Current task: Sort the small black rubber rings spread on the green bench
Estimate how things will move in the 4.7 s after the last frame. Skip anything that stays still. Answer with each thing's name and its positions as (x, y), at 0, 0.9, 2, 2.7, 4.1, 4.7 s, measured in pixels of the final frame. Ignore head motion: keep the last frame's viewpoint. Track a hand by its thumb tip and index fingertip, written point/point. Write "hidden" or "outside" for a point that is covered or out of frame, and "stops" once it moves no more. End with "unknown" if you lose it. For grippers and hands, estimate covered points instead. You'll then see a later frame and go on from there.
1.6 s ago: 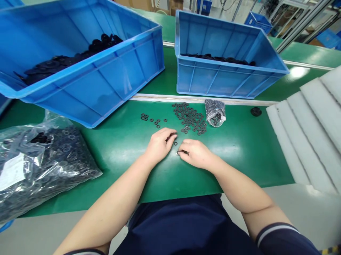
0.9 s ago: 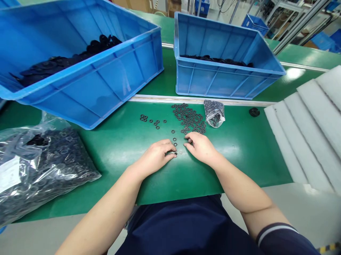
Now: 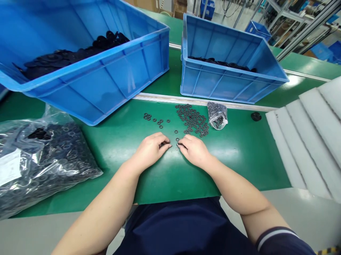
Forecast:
small black rubber ring: (178, 145) (179, 147) (185, 143) hidden hidden hidden
left hand: (170, 144)/(169, 145) (178, 138)/(177, 139) (178, 143)/(178, 143) (182, 143)/(182, 140) (160, 137)/(159, 137) (162, 125)/(161, 127)
right hand: (179, 145)/(177, 145) (180, 154)/(177, 147) (187, 142)/(186, 143) (183, 133)/(181, 133) (194, 130)/(193, 124) (214, 123)/(216, 119)

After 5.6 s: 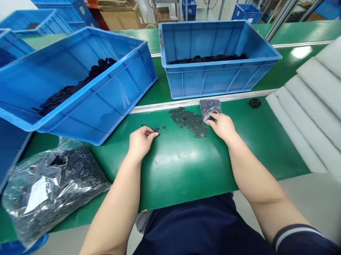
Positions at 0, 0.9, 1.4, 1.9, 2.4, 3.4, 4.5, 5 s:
left hand: (158, 133)/(154, 135) (179, 130)/(182, 125) (163, 131)/(164, 130) (167, 138)/(166, 133) (182, 148)/(185, 147) (182, 146)/(180, 143) (173, 139)/(171, 142) (169, 135)/(169, 136)

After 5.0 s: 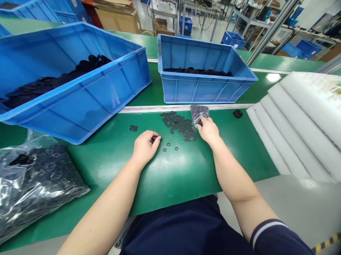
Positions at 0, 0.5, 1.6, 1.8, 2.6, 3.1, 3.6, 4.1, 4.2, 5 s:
left hand: (159, 137)/(159, 139) (156, 139)/(155, 140) (153, 140)/(154, 140) (153, 140)/(154, 140) (153, 140)/(154, 140) (153, 140)/(154, 141) (175, 151)/(173, 145) (170, 148)/(171, 148) (164, 145)/(164, 146) (157, 147)/(157, 147)
right hand: (197, 125)/(200, 117) (201, 123)/(201, 121) (204, 130)/(202, 129) (204, 131)/(202, 129) (205, 132)/(202, 131) (206, 133)/(203, 131) (182, 143)/(184, 141) (174, 149)/(173, 146) (177, 149)/(175, 144) (184, 146)/(177, 143)

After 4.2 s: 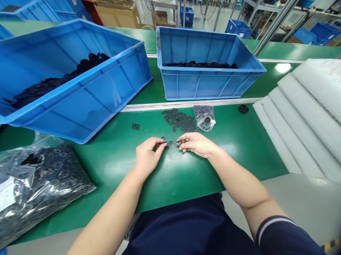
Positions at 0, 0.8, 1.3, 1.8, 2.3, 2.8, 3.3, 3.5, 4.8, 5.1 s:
left hand: (166, 143)/(166, 144) (159, 145)/(159, 145) (168, 148)/(168, 149) (170, 147)/(169, 149) (180, 151)/(178, 149) (169, 144)/(168, 142) (163, 140)/(164, 139) (163, 140)/(163, 139) (159, 137)/(160, 139) (163, 138)/(165, 140)
right hand: (179, 147)/(177, 142) (187, 144)/(179, 141) (192, 139)/(181, 137) (188, 140)/(187, 141) (188, 143)/(186, 144) (186, 146)/(184, 148) (179, 151)/(178, 150) (177, 152)/(178, 152) (181, 140)/(179, 140) (172, 143)/(171, 143)

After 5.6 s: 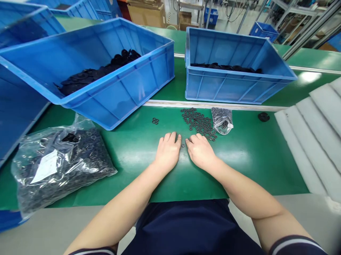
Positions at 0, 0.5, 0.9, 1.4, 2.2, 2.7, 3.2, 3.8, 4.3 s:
left hand: (178, 143)/(181, 136) (195, 156)/(181, 132) (201, 129)/(190, 112) (157, 124)/(157, 120) (182, 140)/(183, 140) (171, 128)/(170, 130) (179, 136)/(180, 139) (182, 138)/(183, 139) (181, 137)/(181, 137)
right hand: (188, 145)/(186, 144) (197, 143)/(195, 142) (202, 145)/(200, 145) (200, 147)/(197, 148) (193, 151)/(193, 148) (195, 140)/(193, 141) (197, 145)/(196, 146) (191, 139)/(190, 140) (207, 133)/(204, 133)

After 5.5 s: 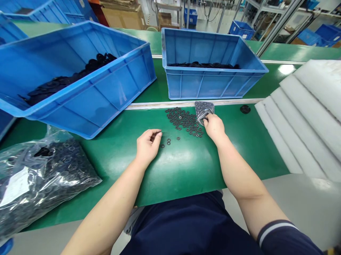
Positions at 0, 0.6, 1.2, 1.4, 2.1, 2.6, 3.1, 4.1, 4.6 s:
left hand: (161, 133)/(162, 132) (162, 134)/(162, 133) (162, 135)/(164, 132) (163, 142)/(166, 136) (176, 149)/(176, 149) (161, 145)/(162, 145) (162, 146)/(163, 146) (165, 145)/(165, 143) (170, 148)/(170, 143)
right hand: (205, 120)/(205, 119) (210, 124)/(208, 123) (197, 130)/(195, 129) (176, 148)/(174, 150) (183, 142)/(180, 141) (171, 144)/(170, 144) (169, 147)/(167, 147) (212, 126)/(213, 127) (211, 122)/(211, 126)

